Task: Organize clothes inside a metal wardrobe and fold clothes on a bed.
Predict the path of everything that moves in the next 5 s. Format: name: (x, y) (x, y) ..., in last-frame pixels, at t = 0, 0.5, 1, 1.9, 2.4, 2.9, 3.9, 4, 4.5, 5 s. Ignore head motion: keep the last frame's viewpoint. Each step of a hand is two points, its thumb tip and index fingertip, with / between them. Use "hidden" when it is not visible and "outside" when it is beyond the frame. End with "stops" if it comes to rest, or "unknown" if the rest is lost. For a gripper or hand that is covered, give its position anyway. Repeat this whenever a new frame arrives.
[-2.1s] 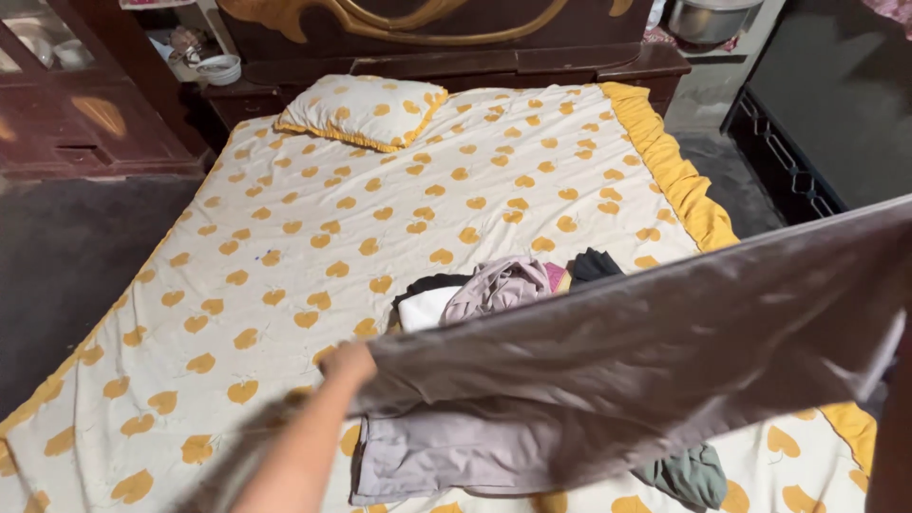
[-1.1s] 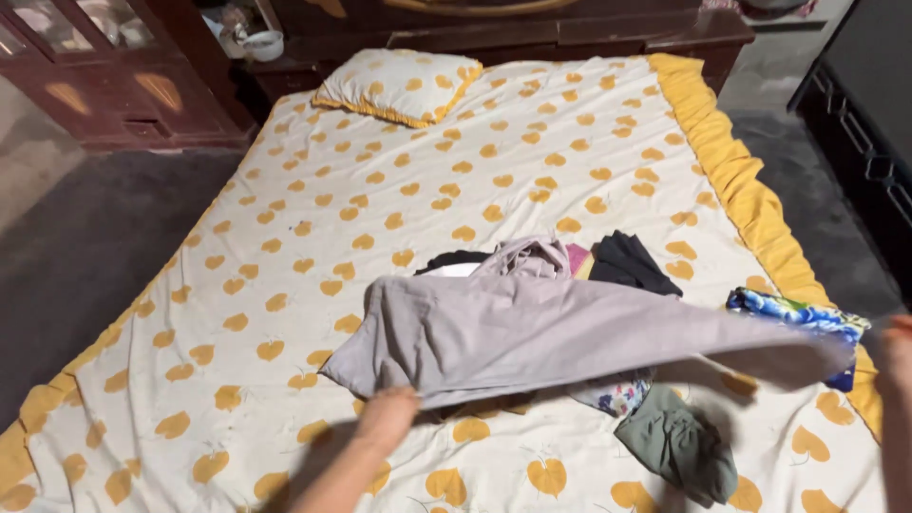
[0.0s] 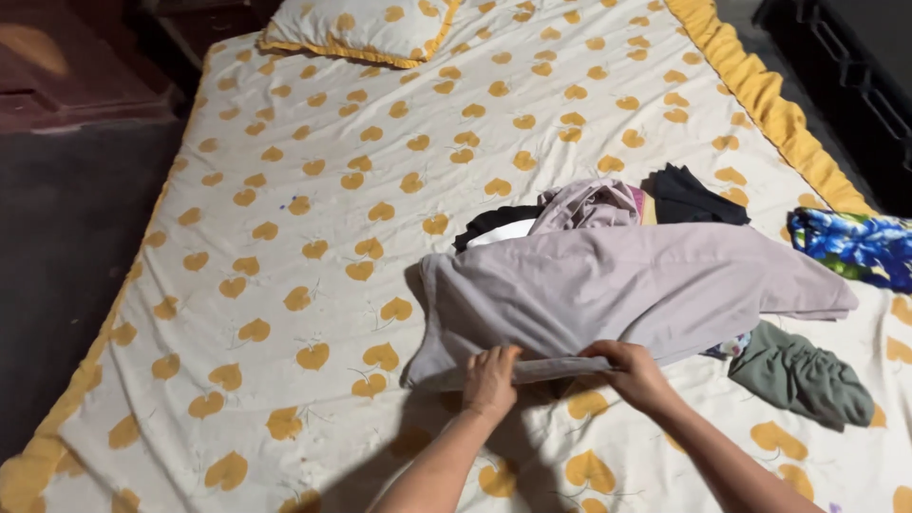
light lilac trousers: (613, 295) (627, 309) (637, 325) (630, 295) (602, 299) (534, 357) (501, 416) (503, 419) (573, 377) (573, 377)
left hand: (509, 378)/(515, 351) (420, 371)/(427, 352) (429, 409)/(427, 388) (464, 348)/(437, 356) (412, 351)/(410, 314) (300, 399)/(302, 357) (425, 438)/(406, 408) (445, 429)/(426, 399) (581, 348)/(560, 316) (530, 298)/(487, 283)
right hand: (588, 376)/(579, 361) (657, 395)/(642, 386) (661, 385)/(650, 368) (596, 381)/(593, 322) (605, 385)/(590, 332) (580, 441)/(535, 421) (588, 442)/(577, 411) (621, 430)/(616, 401) (768, 350)/(765, 331) (776, 287)/(780, 289)

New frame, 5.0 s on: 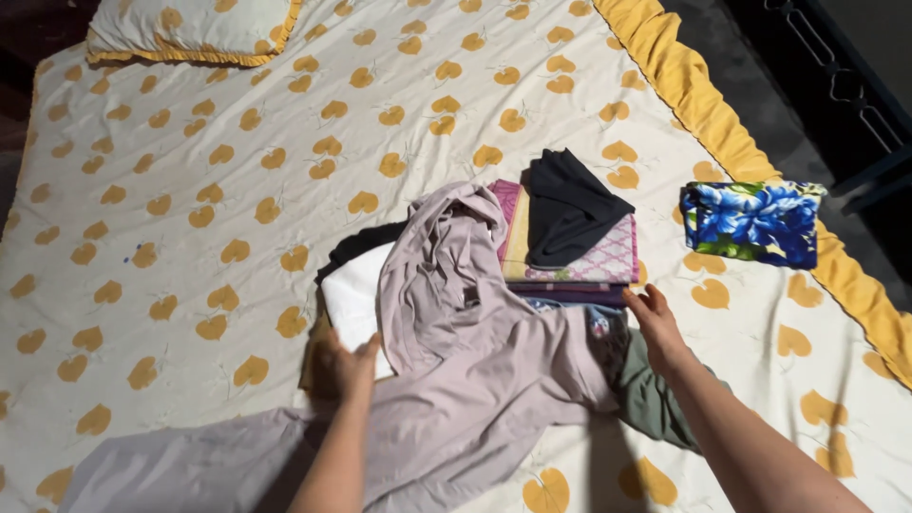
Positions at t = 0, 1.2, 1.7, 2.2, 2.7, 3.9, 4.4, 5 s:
light lilac trousers: (392, 449) (392, 449) (392, 449) (475, 428) (367, 456) (423, 436) (414, 441) (347, 471)
pile of assorted clothes: (470, 271) (571, 156) (552, 163) stops
sage green ruched garment: (653, 399) (653, 399) (680, 421) (619, 170) (585, 144) stops
left hand: (378, 338)/(331, 327) (497, 105)/(486, 104) (482, 305)/(456, 283) (484, 354)/(465, 327) (477, 385)/(459, 354) (503, 429)/(486, 393) (513, 460)/(506, 453) (407, 424)/(399, 406)
right hand: (629, 294)/(645, 286) (677, 160)/(669, 157) (647, 411)/(645, 348) (664, 202)/(689, 178) (582, 370)/(600, 355) (674, 361)/(675, 341) (677, 368)/(683, 349) (570, 371)/(566, 344)

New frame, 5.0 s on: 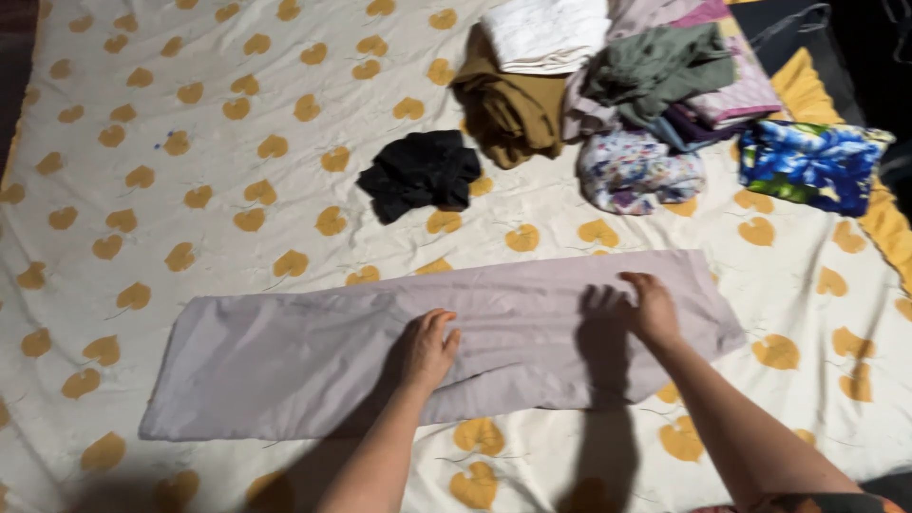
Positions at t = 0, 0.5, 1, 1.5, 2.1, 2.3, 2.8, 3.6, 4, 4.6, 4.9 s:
light lilac trousers: (442, 349) (475, 349) (459, 339) (454, 330) (440, 322) (434, 325) (462, 327) (482, 330) (498, 328) (520, 324) (530, 324)
left hand: (458, 334)/(452, 315) (313, 336)/(308, 319) (253, 300)/(233, 302) (265, 292)/(242, 285) (243, 286)/(222, 280) (290, 302)/(265, 275) (292, 347)/(275, 321) (270, 340)/(248, 332) (340, 335)/(325, 295) (442, 347)/(426, 304) (413, 348)/(412, 317)
right hand: (622, 300)/(622, 274) (456, 315)/(455, 298) (443, 295)/(456, 283) (435, 287)/(437, 270) (425, 264)/(434, 246) (400, 303)/(398, 268) (441, 338)/(453, 301) (394, 371)/(404, 329) (386, 350)/(401, 315) (431, 314)/(443, 303) (460, 328)/(473, 298)

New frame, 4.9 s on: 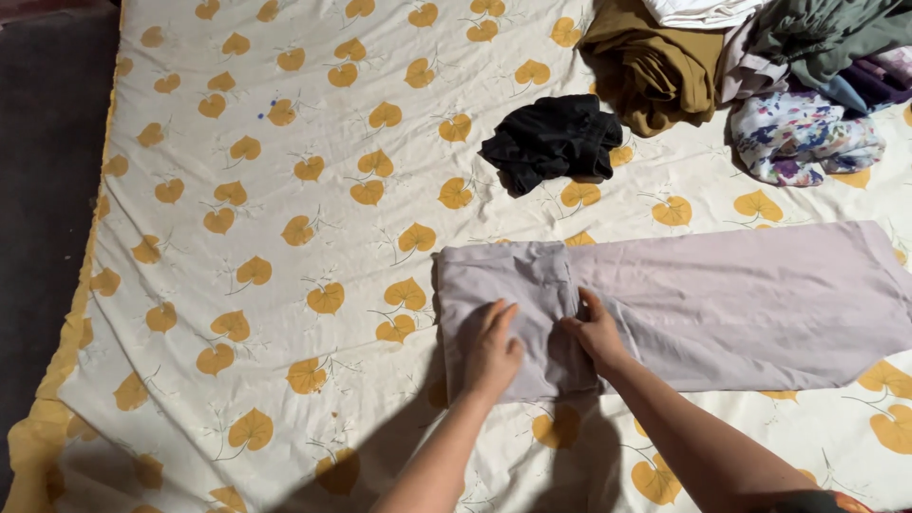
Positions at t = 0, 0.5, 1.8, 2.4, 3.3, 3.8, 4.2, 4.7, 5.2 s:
light lilac trousers: (663, 313) (655, 312) (677, 308) (715, 303) (718, 304) (717, 302) (710, 304) (728, 301) (729, 299)
left hand: (514, 339)/(513, 304) (507, 372)/(495, 335) (480, 315)/(460, 275) (578, 299)/(561, 250) (627, 343)/(616, 301) (613, 334)/(605, 305) (547, 258)/(538, 261) (563, 233)/(556, 240) (575, 263)/(582, 253)
right hand: (559, 317)/(571, 284) (536, 325)/(533, 284) (526, 321)/(534, 280) (588, 293)/(580, 270) (683, 295)/(680, 269) (687, 302)/(698, 264) (591, 329)/(585, 313) (582, 353)/(573, 335) (598, 335)/(592, 315)

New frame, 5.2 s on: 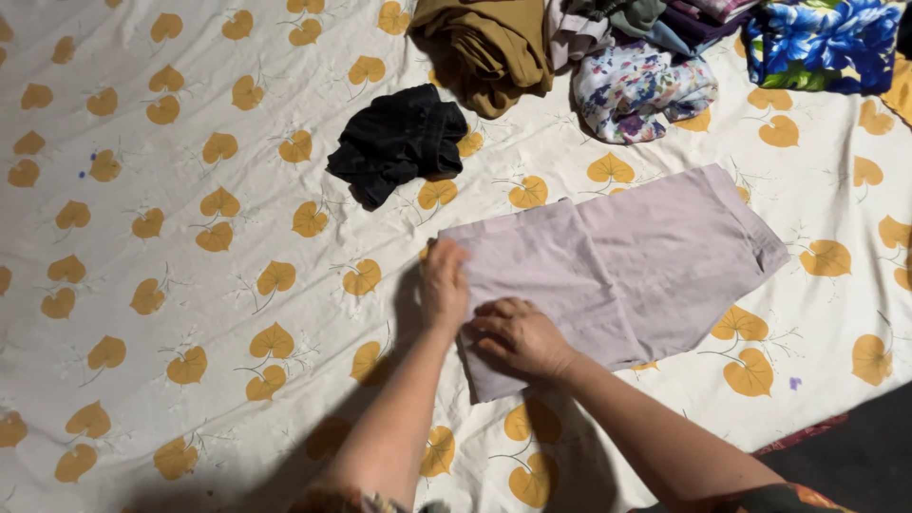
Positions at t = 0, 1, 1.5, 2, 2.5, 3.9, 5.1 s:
light lilac trousers: (606, 278) (593, 278) (576, 278) (584, 277) (528, 306) (535, 288) (548, 283)
left hand: (458, 268)/(463, 256) (508, 284)/(482, 249) (466, 307)/(430, 283) (466, 318)/(446, 280) (407, 344)/(386, 304) (553, 324)/(535, 272) (557, 302)/(555, 237)
right hand: (482, 347)/(475, 326) (539, 285)/(546, 250) (537, 321)/(541, 281) (528, 330)/(531, 285) (471, 360)/(474, 312) (598, 264)/(587, 229) (570, 266)/(562, 220)

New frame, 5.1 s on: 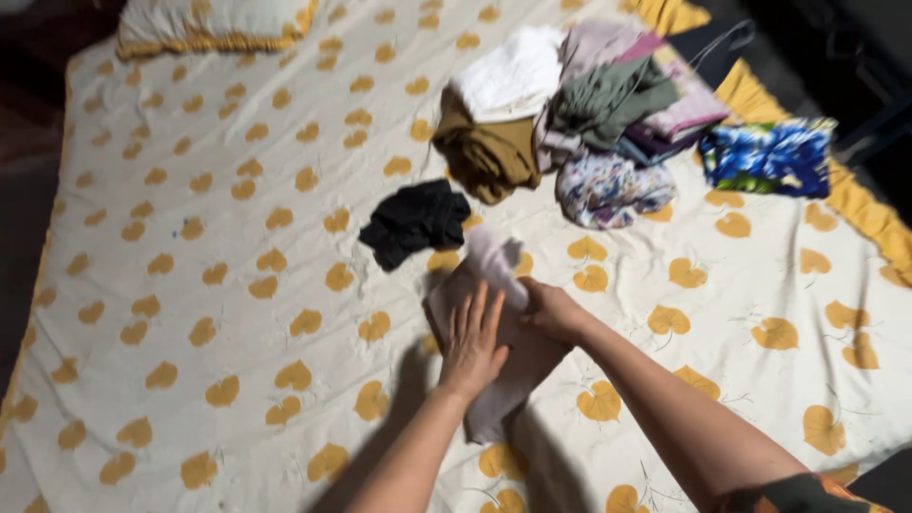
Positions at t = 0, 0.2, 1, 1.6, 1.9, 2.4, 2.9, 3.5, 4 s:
light lilac trousers: (499, 335) (525, 337) (728, 394) outside outside hidden hidden hidden hidden
left hand: (506, 352)/(500, 293) (494, 315)/(515, 247) (653, 322)/(681, 304) outside outside unknown
right hand: (519, 321)/(516, 283) (530, 317)/(513, 281) (820, 448)/(820, 393) outside unknown

